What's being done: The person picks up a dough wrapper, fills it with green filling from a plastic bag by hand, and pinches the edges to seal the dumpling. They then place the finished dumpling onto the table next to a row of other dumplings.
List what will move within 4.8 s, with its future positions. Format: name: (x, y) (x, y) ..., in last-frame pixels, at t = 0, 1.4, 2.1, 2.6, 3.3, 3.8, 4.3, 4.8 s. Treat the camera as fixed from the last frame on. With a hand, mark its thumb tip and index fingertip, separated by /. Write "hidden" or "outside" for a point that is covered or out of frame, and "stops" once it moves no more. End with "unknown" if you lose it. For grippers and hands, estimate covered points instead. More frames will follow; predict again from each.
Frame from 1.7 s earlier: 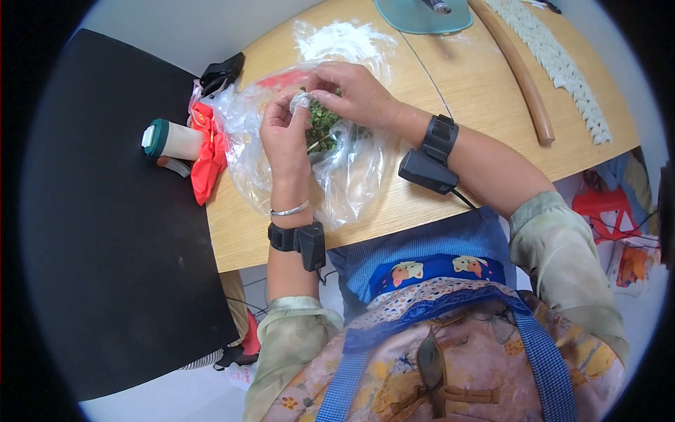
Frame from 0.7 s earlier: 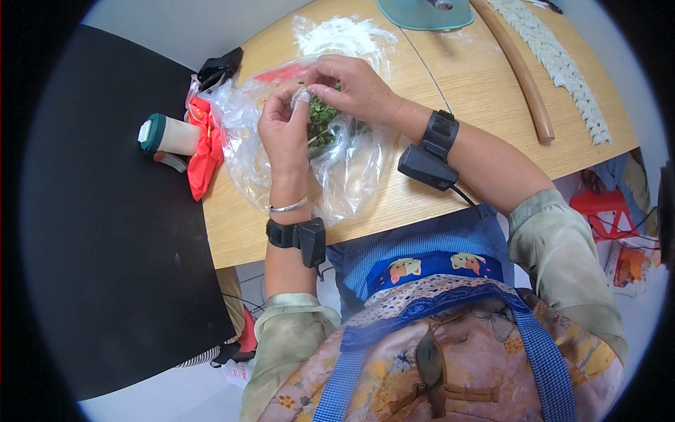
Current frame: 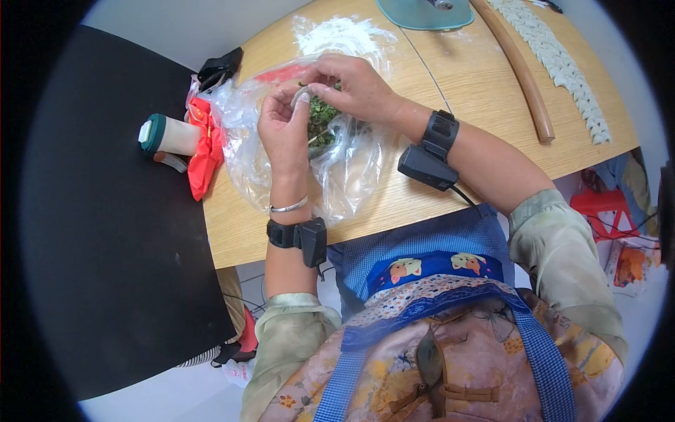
white filled dumpling: (302, 97) (313, 100) (317, 102) (310, 99) (304, 96) stops
left hand: (307, 96)/(298, 88) (309, 97)/(310, 90) (313, 97)/(315, 91) (309, 94)/(306, 89) (305, 94)/(305, 88) (300, 93)/(303, 89) (305, 94)/(301, 81) (306, 95)/(302, 79)

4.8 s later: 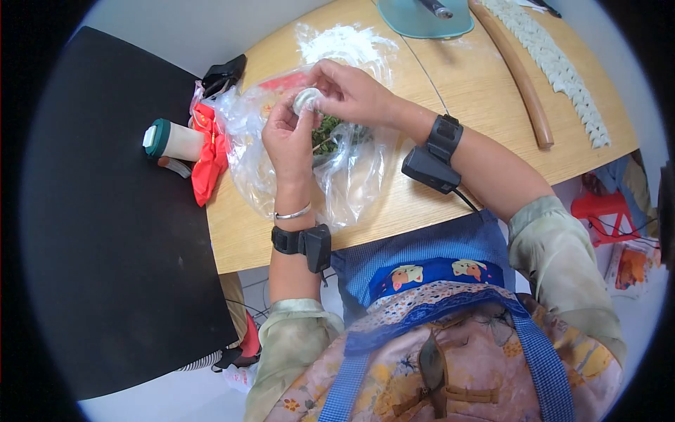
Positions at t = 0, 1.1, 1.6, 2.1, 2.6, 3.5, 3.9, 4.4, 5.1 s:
white filled dumpling: (307, 100) (315, 75) (580, 96) (566, 99) (568, 97) hidden hidden hidden hidden
round dough wrapper: hidden hidden (431, 152) (431, 152) (431, 152) (431, 152) (431, 154) (431, 128) (313, 102)
left hand: (310, 103)/(306, 87) (300, 102)/(303, 100) (317, 106)/(322, 107) (319, 106)/(323, 110) (323, 107)/(327, 110) (326, 105)/(328, 104) (329, 106)/(332, 104) (333, 107)/(336, 103) (307, 104)/(312, 97)
right hand: (316, 96)/(311, 87) (324, 77)/(324, 61) (577, 95)/(580, 91) (572, 101)/(573, 98) (572, 96)/(572, 95) (443, 137)/(442, 128) (441, 149)/(445, 141) (429, 122)/(430, 118) (314, 95)/(310, 90)

